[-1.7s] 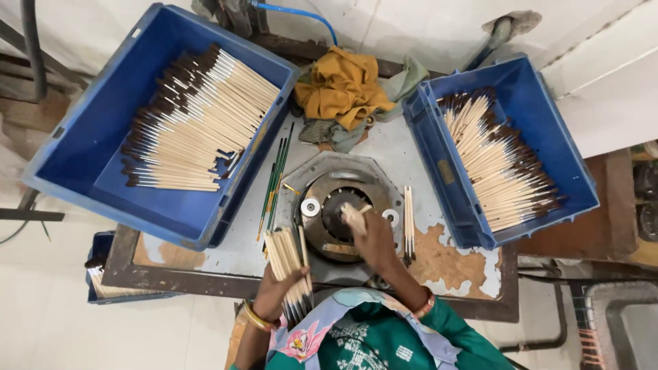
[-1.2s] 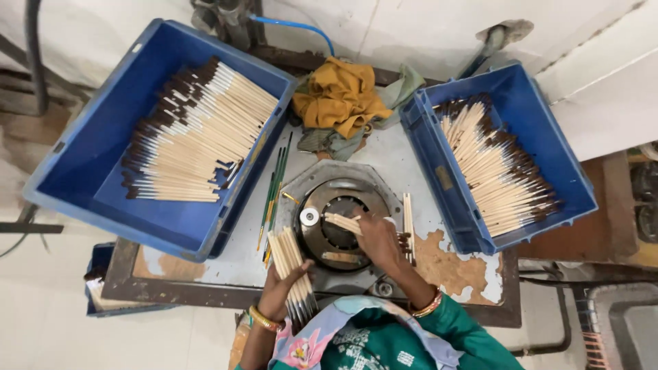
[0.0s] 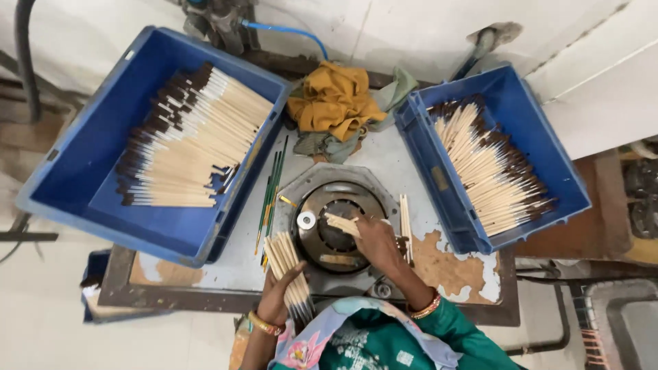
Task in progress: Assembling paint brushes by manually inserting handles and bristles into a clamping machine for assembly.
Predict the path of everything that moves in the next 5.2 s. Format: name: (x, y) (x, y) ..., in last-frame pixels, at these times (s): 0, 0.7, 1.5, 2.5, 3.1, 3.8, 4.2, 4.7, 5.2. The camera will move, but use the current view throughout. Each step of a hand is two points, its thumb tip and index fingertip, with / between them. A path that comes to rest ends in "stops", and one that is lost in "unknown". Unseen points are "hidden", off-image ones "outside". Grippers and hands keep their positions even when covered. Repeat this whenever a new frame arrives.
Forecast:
large bundle of wooden paint brushes: (289, 275) (296, 274) (290, 274) (290, 274) (303, 275) (288, 279) (201, 194) (161, 174) (156, 166)
small bunch of wooden paint brushes: (353, 227) (334, 257) (348, 226) (348, 225) (341, 254) (350, 224) (427, 191) (484, 179) hidden
left hand: (295, 269)/(295, 258) (314, 281)/(309, 266) (294, 266)/(296, 260) (295, 268)/(296, 260) (315, 278)/(313, 261) (298, 267)/(295, 258) (218, 183)/(214, 175) (175, 159)/(185, 137) (193, 166)/(195, 157)
right hand: (358, 236)/(353, 212) (343, 254)/(339, 239) (348, 231)/(352, 213) (350, 233)/(351, 213) (336, 268)/(339, 253) (358, 229)/(355, 208) (431, 206)/(431, 183) (464, 184)/(481, 157) (474, 189)/(480, 191)

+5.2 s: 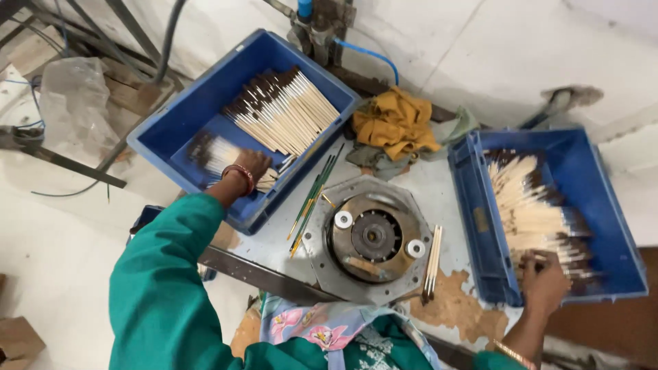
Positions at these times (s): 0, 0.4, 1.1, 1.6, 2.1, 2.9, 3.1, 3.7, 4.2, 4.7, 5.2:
large bundle of wooden paint brushes: (231, 162) (227, 162) (252, 169) (249, 178) (335, 299) (313, 302) (313, 303) (342, 287) (317, 295) (326, 295) (326, 295)
small bunch of wooden paint brushes: hidden hidden hidden hidden hidden (392, 261) (392, 258) (365, 289) (388, 253) (412, 255) (390, 259)
left hand: (260, 170)/(264, 162) (256, 169)/(258, 155) (269, 170)/(260, 155) (240, 149)/(236, 141) (345, 290)/(343, 276) (318, 282)/(314, 264) (316, 277)/(315, 265) (354, 298)/(349, 273) (325, 278)/(323, 263) (343, 286)/(339, 263) (340, 279)/(337, 263)
right hand: (527, 253)/(532, 257) (527, 251)/(534, 256) (523, 254)/(531, 257) (494, 235)/(498, 229) (352, 285)/(355, 273) (395, 263)/(396, 257) (390, 258)/(394, 257) (375, 285)/(371, 271) (392, 263)/(394, 244) (390, 262)/(389, 255) (401, 267)/(400, 249)

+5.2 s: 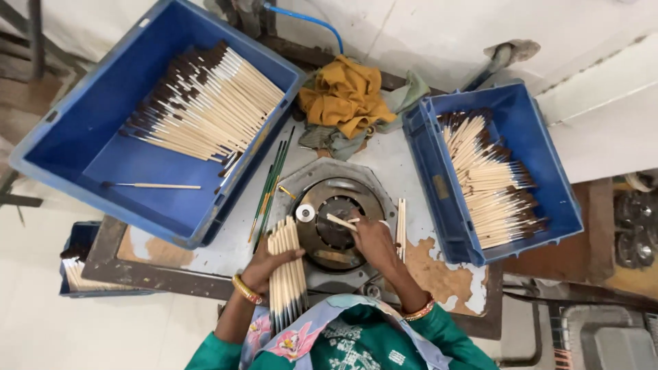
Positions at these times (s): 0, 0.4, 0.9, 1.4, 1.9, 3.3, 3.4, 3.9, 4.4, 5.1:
large bundle of wooden paint brushes: (286, 271) (281, 276) (292, 264) (281, 275) (302, 256) (290, 270) stops
small bunch of wooden paint brushes: (347, 224) (344, 225) (339, 245) (343, 224) (328, 251) (344, 222) (343, 224) (347, 217) (346, 218) (351, 220)
left hand: (299, 253)/(294, 237) (291, 259)/(286, 238) (312, 258)/(305, 236) (287, 258)/(283, 244) (314, 263)/(308, 233) (299, 252)/(292, 236) (295, 256)/(288, 238) (300, 256)/(293, 238) (292, 248)/(286, 235) (302, 262)/(294, 238)
right hand: (358, 230)/(356, 213) (342, 222)/(350, 210) (347, 246)/(338, 230) (348, 229)/(353, 211) (333, 252)/(331, 240) (353, 228)/(354, 213) (351, 230)/(349, 215) (348, 225)/(349, 213) (357, 225)/(357, 217) (343, 231)/(343, 211)

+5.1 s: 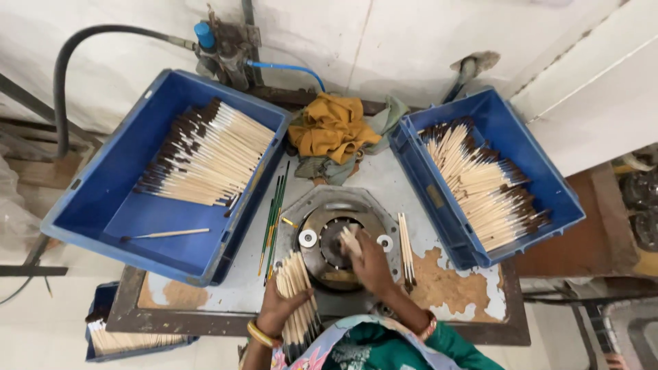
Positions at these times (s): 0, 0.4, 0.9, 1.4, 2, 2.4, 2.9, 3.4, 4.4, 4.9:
large bundle of wooden paint brushes: (297, 298) (295, 297) (294, 302) (298, 294) (292, 299) (305, 286) (294, 297) stops
small bunch of wooden paint brushes: (353, 244) (351, 240) (343, 245) (348, 254) (344, 245) (330, 275) (348, 244) (349, 245) (345, 242) (358, 241)
left hand: (311, 291)/(300, 269) (304, 279)/(300, 269) (300, 288)/(295, 276) (315, 290)/(309, 269) (301, 286)/(293, 273) (319, 290)/(312, 267) (301, 286)/(295, 271) (311, 284)/(304, 266) (302, 288)/(292, 270) (305, 280)/(299, 267)
right hand: (347, 255)/(344, 236) (360, 251)/(359, 247) (348, 251)/(350, 235) (351, 266)/(343, 252) (349, 251)/(350, 233) (334, 273)/(333, 258) (356, 251)/(353, 230) (346, 256)/(346, 239) (350, 250)/(350, 233) (359, 255)/(355, 240)

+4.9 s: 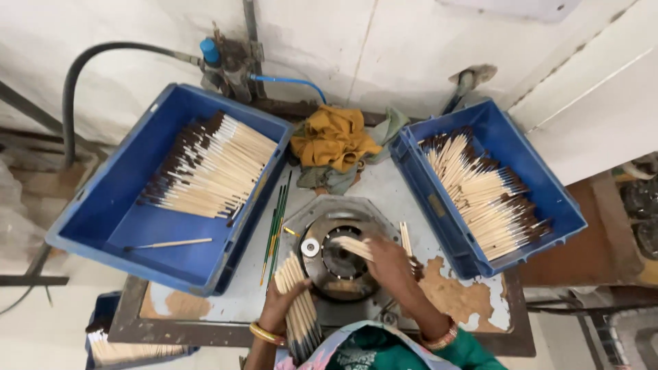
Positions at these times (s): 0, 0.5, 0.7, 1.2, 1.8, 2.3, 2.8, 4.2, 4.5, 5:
large bundle of wooden paint brushes: (298, 304) (297, 309) (298, 305) (300, 302) (299, 308) (300, 305) (303, 314) (286, 303) (283, 307) (313, 293)
small bunch of wooden paint brushes: (360, 249) (347, 258) (350, 247) (350, 251) (350, 251) (354, 252) (347, 257) (354, 254) (478, 204) hidden
left hand: (309, 289)/(303, 276) (301, 295)/(299, 285) (308, 296)/(301, 279) (302, 280)/(299, 273) (308, 298)/(300, 285) (309, 287)/(305, 280) (308, 301)/(302, 285) (292, 287)/(292, 281) (289, 294)/(290, 291) (330, 300)/(320, 277)
right hand: (361, 262)/(357, 248) (352, 263)/(354, 240) (352, 259)/(353, 244) (361, 256)/(359, 237) (352, 260)/(352, 243) (360, 262)/(362, 249) (353, 264)/(353, 245) (363, 263)/(361, 240) (478, 215)/(475, 201) (366, 273)/(359, 265)

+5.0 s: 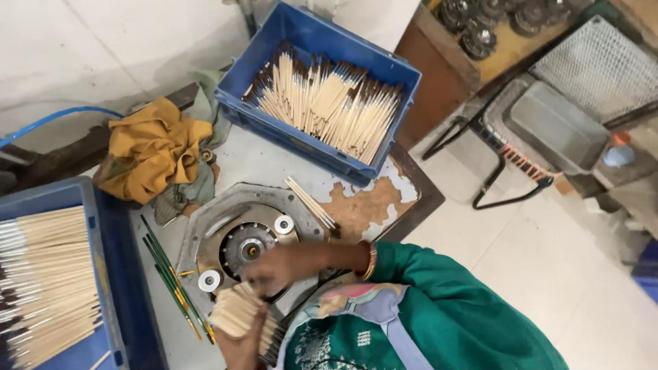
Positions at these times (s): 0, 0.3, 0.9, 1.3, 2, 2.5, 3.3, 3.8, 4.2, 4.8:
large bundle of wooden paint brushes: (243, 317) (244, 346) (250, 339) (247, 338) (237, 339) (238, 329) (244, 331) (235, 329) (240, 332) (232, 319)
small bunch of wooden paint brushes: hidden (282, 221) (261, 249) (255, 244) (250, 242) (240, 298) (248, 248) (250, 246) (248, 251) (240, 294)
left hand: (261, 309)/(240, 296) (223, 332)/(228, 319) (242, 323)/(240, 320) (256, 328)/(238, 317) (230, 326)/(224, 316) (256, 323)/(235, 308) (240, 319)/(232, 312) (241, 316)/(231, 305) (231, 320)/(232, 312) (256, 315)/(235, 301)
right hand: (264, 276)/(256, 271) (290, 222)/(284, 222) (257, 255)/(262, 246) (253, 267)/(252, 266) (263, 246)/(262, 238) (250, 298)/(239, 290) (261, 249)/(249, 237) (252, 262)/(244, 249) (260, 251)/(249, 240) (245, 298)/(236, 282)

